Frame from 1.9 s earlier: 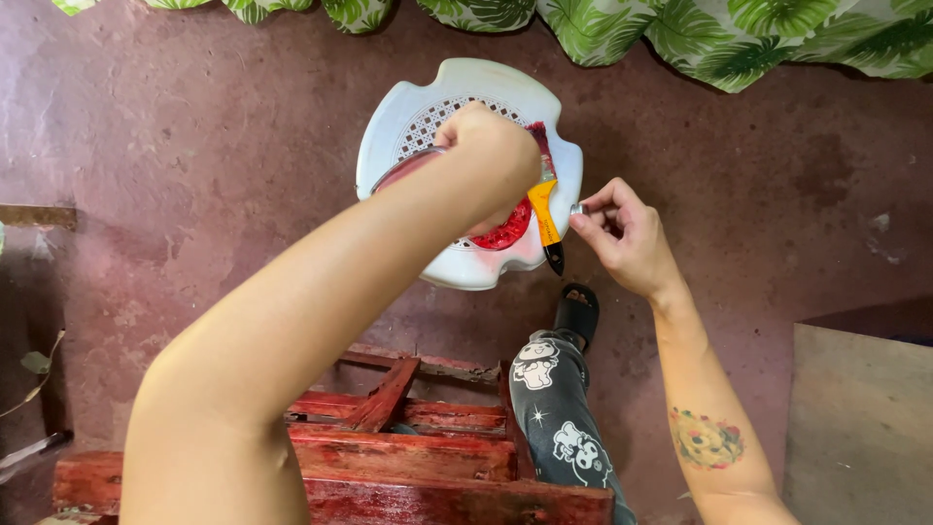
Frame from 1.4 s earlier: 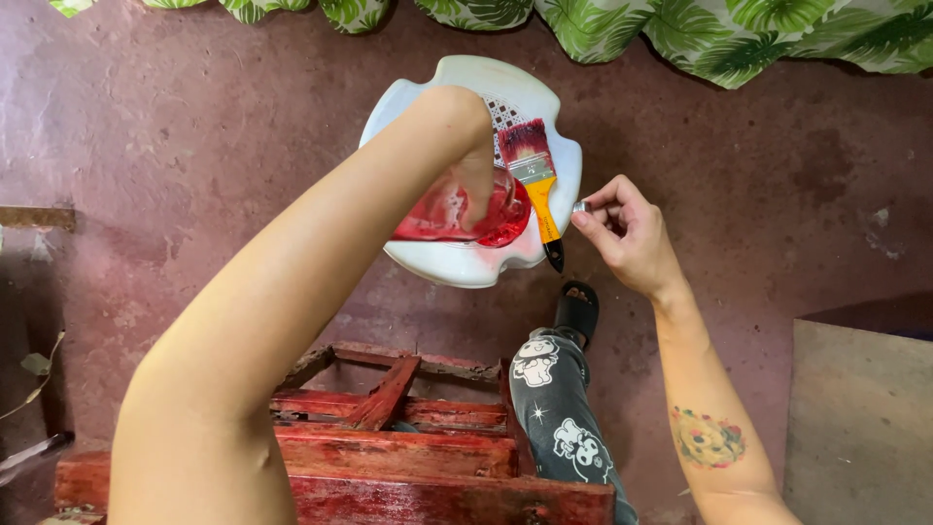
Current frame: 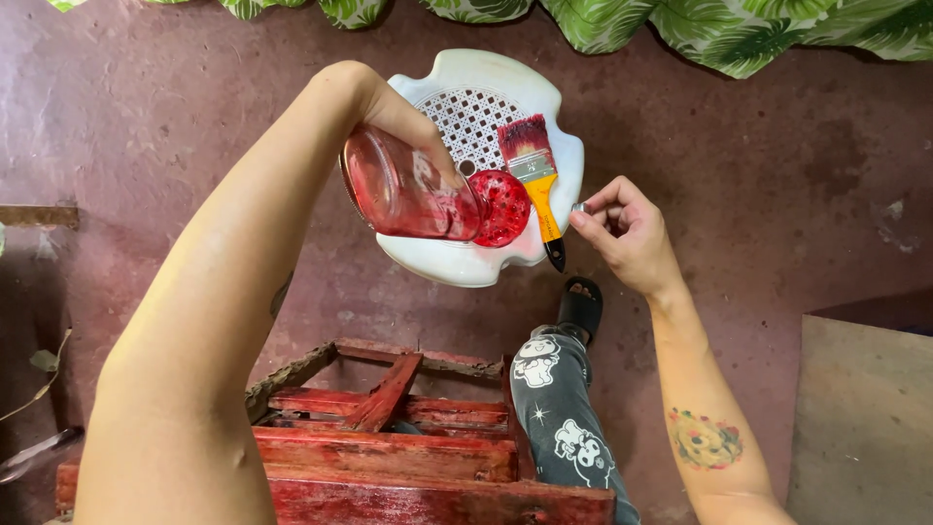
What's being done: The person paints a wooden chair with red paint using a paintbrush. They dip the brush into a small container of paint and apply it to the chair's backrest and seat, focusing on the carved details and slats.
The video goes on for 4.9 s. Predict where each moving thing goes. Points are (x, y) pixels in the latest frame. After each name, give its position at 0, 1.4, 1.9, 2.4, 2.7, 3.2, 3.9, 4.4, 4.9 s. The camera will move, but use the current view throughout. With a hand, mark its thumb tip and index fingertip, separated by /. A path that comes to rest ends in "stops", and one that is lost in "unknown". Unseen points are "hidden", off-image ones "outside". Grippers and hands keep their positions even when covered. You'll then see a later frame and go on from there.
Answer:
clear glass bottle of red paint: (408, 190) (395, 225) (410, 230) (393, 185) (380, 165) (394, 175) stops
small silver bottle cap: (580, 210) (572, 208) (503, 202) (407, 137) (350, 137) (401, 141) (401, 141) hidden hidden
small round red paint container: (497, 209) (497, 209) (497, 209) (497, 209) (497, 209) (497, 209) (449, 304) outside outside
paintbrush with yellow and black handle: (538, 188) (538, 188) (538, 188) (538, 188) (538, 188) (546, 194) (593, 237) outside outside
left hand: (453, 188)/(428, 183) (399, 240)/(441, 171) (394, 260)/(419, 200) (410, 227)/(400, 162) (410, 178)/(355, 148) (423, 233)/(350, 192) (489, 328)/(398, 277) outside outside
right hand: (575, 217)/(590, 212) (572, 221)/(580, 193) (522, 215)/(515, 184) (494, 222)/(486, 166) (553, 224)/(580, 180) (542, 233)/(560, 204) (615, 270)/(608, 256) outside outside

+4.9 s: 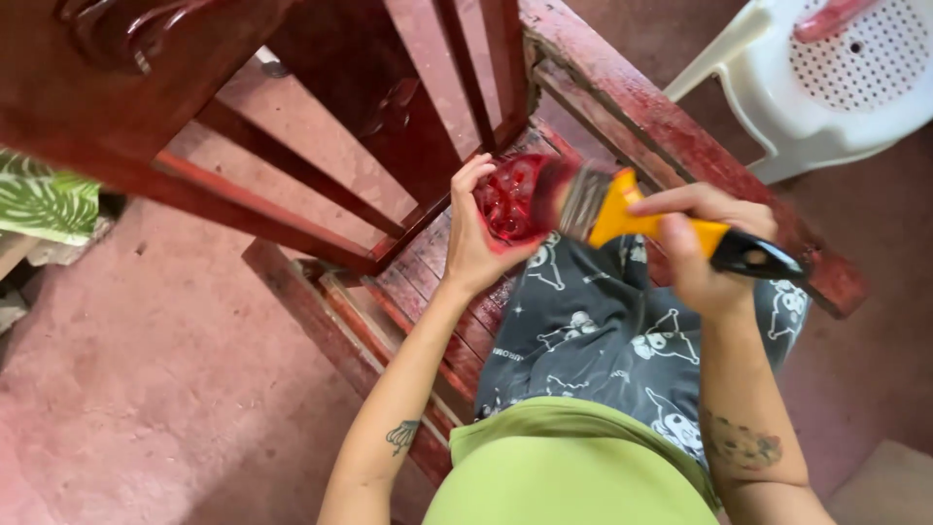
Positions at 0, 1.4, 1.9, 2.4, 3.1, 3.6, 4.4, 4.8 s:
small round red paint container: (515, 200) (573, 207) (511, 203) (501, 234) stops
paintbrush with yellow and black handle: (627, 213) (576, 211) (617, 182) (600, 164) outside outside outside (399, 34)
left hand: (541, 238)/(487, 164) (547, 268)/(538, 180) (523, 239)/(477, 190) (533, 281)/(459, 251) (469, 261)/(431, 283) (462, 308)/(441, 289) (491, 275)/(433, 297) (528, 304)/(449, 307)
right hand: (672, 214)/(650, 208) (584, 208)/(581, 210) (665, 180)/(633, 171) (645, 166)/(612, 152) outside outside outside (423, 58)/(446, 53)

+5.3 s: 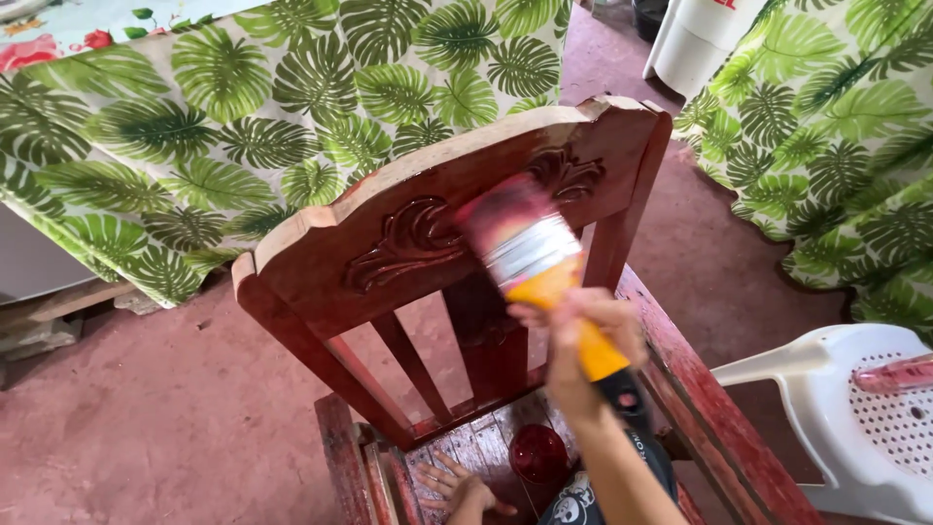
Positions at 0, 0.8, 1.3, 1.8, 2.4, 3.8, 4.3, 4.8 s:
paintbrush with yellow and black handle: (551, 289) (635, 241) (653, 238) (644, 250) (624, 257) (602, 241) (622, 253) (609, 268)
left hand: (511, 500)/(434, 458) (507, 499)/(428, 464) (474, 474)/(408, 489) (457, 517)/(406, 495) (480, 469)/(403, 486) (502, 486)/(416, 484) (504, 497)/(422, 468) (507, 500)/(427, 469)
right hand: (561, 305)/(575, 304) (658, 250)/(665, 253) (677, 250)/(687, 254) (655, 264)/(670, 272) (644, 269)/(657, 275) (574, 267)/(596, 266) (620, 264)/(633, 269) (605, 283)/(616, 282)

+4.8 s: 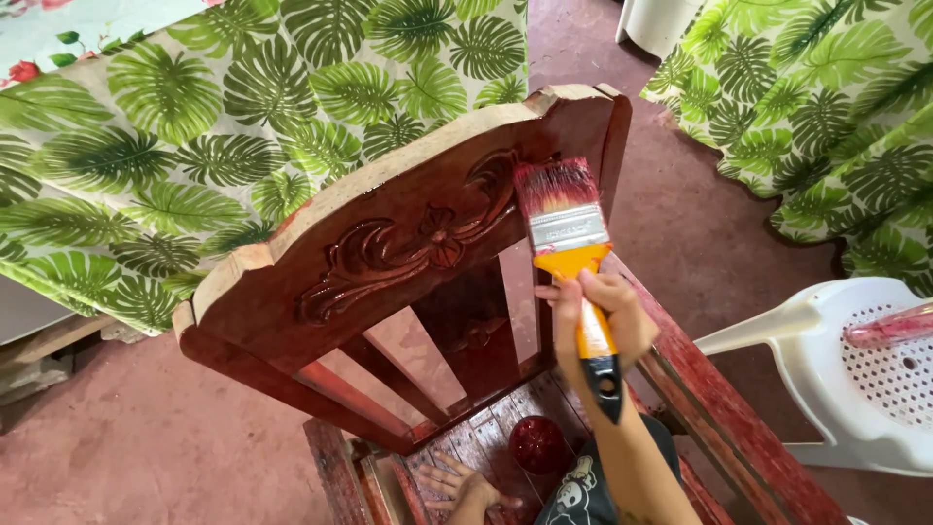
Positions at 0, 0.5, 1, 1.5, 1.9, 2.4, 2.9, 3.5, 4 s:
paintbrush with yellow and black handle: (574, 264) (586, 236) (587, 258) (558, 272) (548, 273) (536, 277) (541, 266) (516, 286) (543, 265)
left hand: (515, 489)/(433, 469) (503, 473)/(418, 486) (498, 475)/(424, 473) (519, 488)/(431, 481) (512, 486)/(424, 484) (512, 481)/(427, 466) (512, 482)/(428, 470) (499, 484)/(412, 476) (504, 481)/(419, 469)
right hand: (572, 280)/(582, 278) (584, 253)/(594, 253) (588, 267)/(593, 276) (563, 289)/(567, 288) (541, 295)/(549, 290) (538, 292)/(552, 287) (562, 275)/(571, 280) (544, 293)/(547, 293) (564, 279)/(575, 276)

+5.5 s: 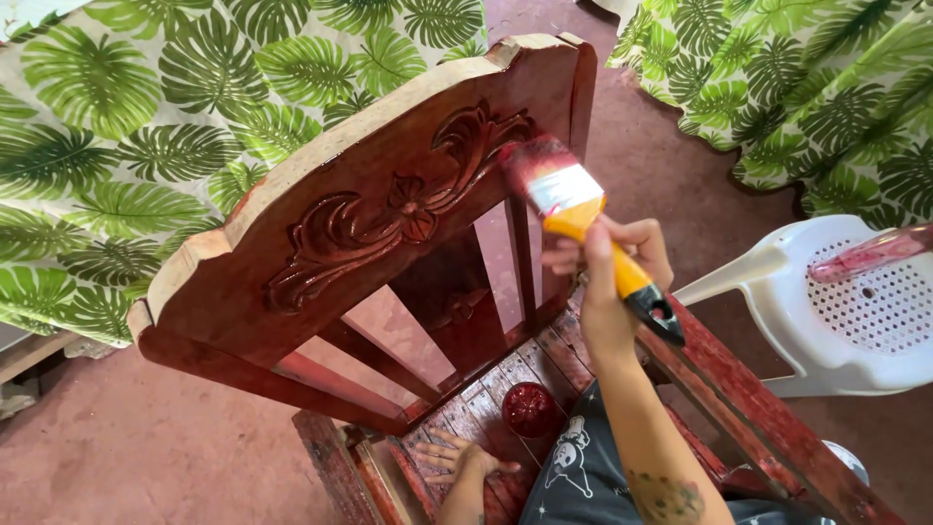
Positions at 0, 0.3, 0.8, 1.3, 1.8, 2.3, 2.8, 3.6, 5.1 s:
small round red paint container: (529, 408) (529, 408) (529, 408) (529, 408) (529, 408) (529, 408) (514, 387) (522, 423) (460, 379)
paintbrush with yellow and black handle: (577, 222) (638, 177) (655, 166) (629, 197) (493, 306) (606, 394) (670, 423) (598, 460) (554, 404)
left hand: (512, 463)/(429, 440) (503, 469)/(424, 444) (510, 459)/(425, 438) (511, 457)/(427, 437) (506, 437)/(423, 409) (525, 435)/(449, 387) (539, 405)/(484, 360) (550, 425)/(486, 390) (499, 394)/(420, 355)
right hand: (602, 229)/(603, 234) (658, 180)/(658, 200) (655, 182)/(664, 182) (637, 211)/(643, 204) (501, 322)/(505, 315) (609, 399)/(612, 392) (688, 426)/(689, 424) (614, 458)/(620, 460) (584, 400)/(578, 401)

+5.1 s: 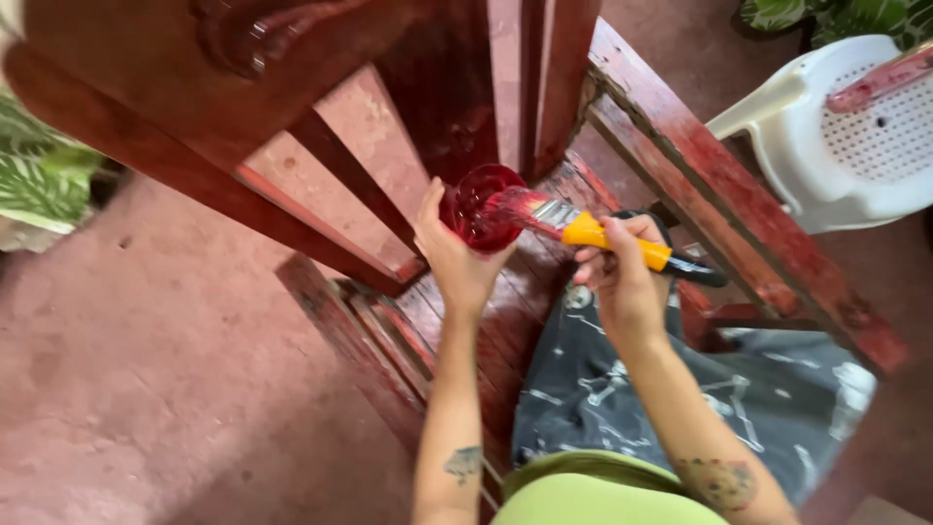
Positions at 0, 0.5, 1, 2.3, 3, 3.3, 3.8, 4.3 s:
small round red paint container: (485, 209) (477, 199) (531, 219) (537, 213) (544, 238) stops
paintbrush with yellow and black handle: (586, 232) (613, 162) (647, 89) (718, 138) outside outside outside outside
left hand: (524, 233)/(440, 185) (512, 224)/(427, 178) (553, 251)/(486, 191) (572, 241)/(511, 197) (529, 288)/(434, 292) (536, 285)/(437, 294) (526, 294)/(430, 303) (528, 296)/(435, 305)
right hand: (621, 223)/(612, 228) (644, 134)/(630, 156) (678, 39)/(675, 72) (759, 106)/(707, 130) outside outside outside outside

